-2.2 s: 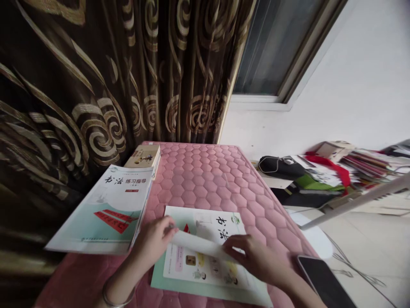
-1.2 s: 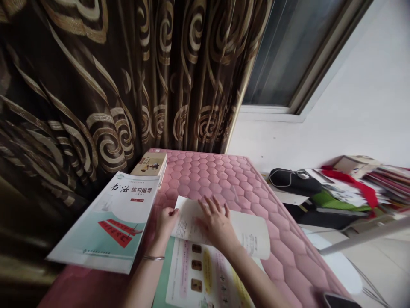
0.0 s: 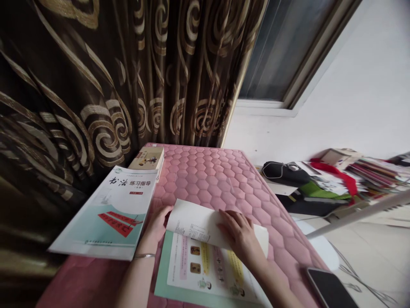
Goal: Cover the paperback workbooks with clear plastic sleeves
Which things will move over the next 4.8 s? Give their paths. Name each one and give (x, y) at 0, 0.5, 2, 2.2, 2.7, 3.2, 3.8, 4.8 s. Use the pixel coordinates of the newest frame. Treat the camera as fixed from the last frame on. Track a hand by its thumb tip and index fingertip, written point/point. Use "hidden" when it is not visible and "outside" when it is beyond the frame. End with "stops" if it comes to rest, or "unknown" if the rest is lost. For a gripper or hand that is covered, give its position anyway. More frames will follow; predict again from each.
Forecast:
green and white calligraphy workbook: (214, 255) (215, 257) (215, 241) (215, 241) (209, 243) stops
clear plastic book sleeve: hidden (209, 198) (207, 189) (205, 184) (202, 194) (199, 192) (197, 189) (196, 188)
left hand: (172, 207)/(174, 212) (174, 208)/(177, 215) (175, 187)/(173, 189) (174, 186)/(178, 187) (175, 198)/(173, 191) (171, 202)/(171, 201) (169, 201)/(171, 205) (169, 202)/(171, 205)
right hand: (223, 224)/(218, 211) (224, 232)/(219, 220) (181, 220)/(184, 205) (181, 226)/(183, 205) (181, 231)/(181, 208) (201, 215)/(199, 209) (234, 206)/(235, 206) (231, 201)/(234, 205)

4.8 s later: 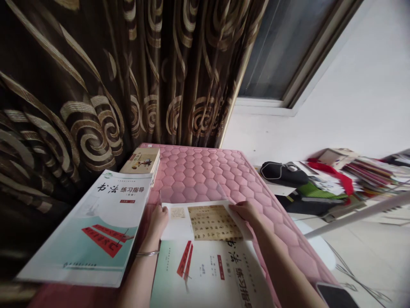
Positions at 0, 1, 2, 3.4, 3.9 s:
clear plastic book sleeve: (194, 193) (196, 192) (206, 184) stops
left hand: (164, 209)/(167, 212) (165, 207)/(165, 212) (170, 200)/(169, 198) (174, 202)/(171, 198) (174, 202)/(170, 198)

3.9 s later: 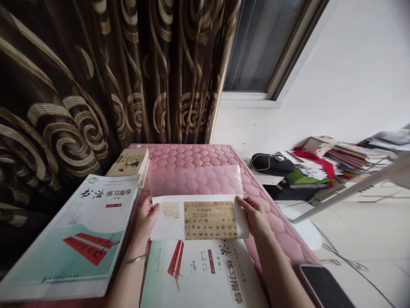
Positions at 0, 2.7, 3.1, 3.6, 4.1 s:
green and white calligraphy workbook: (199, 248) (197, 242) (197, 240) (197, 237) (197, 235)
left hand: (161, 203)/(159, 199) (157, 200)/(157, 207) (159, 201)/(159, 205) (158, 200)/(157, 207) (159, 201)/(158, 208)
right hand: (237, 197)/(241, 201) (235, 203)/(238, 212) stops

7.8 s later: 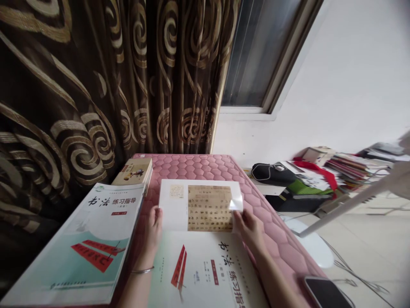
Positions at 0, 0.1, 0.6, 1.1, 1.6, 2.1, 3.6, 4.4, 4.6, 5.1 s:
clear plastic book sleeve: (201, 198) (200, 199) (195, 205) (193, 204) (194, 204) (194, 203) (194, 201) (193, 203) (191, 202) (195, 206)
left hand: (162, 209)/(162, 209) (163, 210)/(160, 207) (166, 216)/(160, 206) (168, 217)/(163, 206) (166, 216)/(166, 210) (200, 220)/(198, 208) (190, 202)/(191, 192) (172, 209)/(168, 200) (174, 217)/(172, 206) (174, 218)/(171, 207)
right hand: (234, 211)/(239, 220) (232, 208)/(237, 217) (226, 204)/(226, 207) (229, 205)/(226, 201) (202, 230)/(198, 217) (202, 230)/(199, 219) (187, 199)/(191, 193) (209, 195)/(217, 189) (202, 195)/(208, 189) (164, 192)/(174, 189)

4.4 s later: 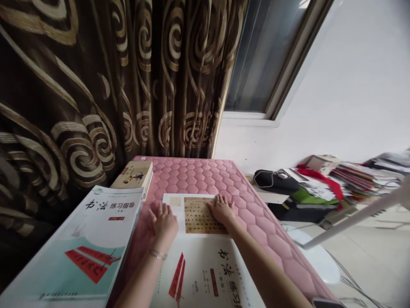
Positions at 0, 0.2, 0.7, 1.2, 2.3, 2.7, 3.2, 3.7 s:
left hand: (170, 214)/(167, 204) (172, 223)/(171, 211) (172, 224)/(169, 211) (173, 224)/(170, 213) (212, 224)/(206, 212) (234, 224)/(225, 210) stops
right hand: (209, 201)/(218, 194) (202, 200)/(208, 195) (163, 196)/(173, 192) (163, 206)/(172, 197) (225, 215)/(220, 216) (225, 206)/(230, 208) (219, 193)/(225, 196) (222, 204)/(229, 203)

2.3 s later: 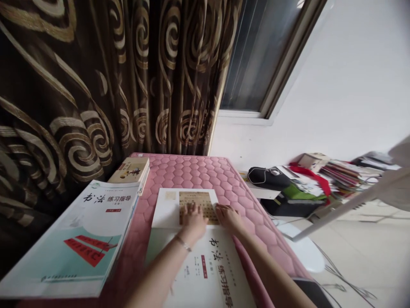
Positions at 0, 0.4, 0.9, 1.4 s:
left hand: (205, 217)/(200, 206) (226, 217)/(218, 204) stops
right hand: (218, 208)/(214, 209) (219, 201)/(224, 203) (213, 189)/(219, 191) (215, 199)/(222, 198)

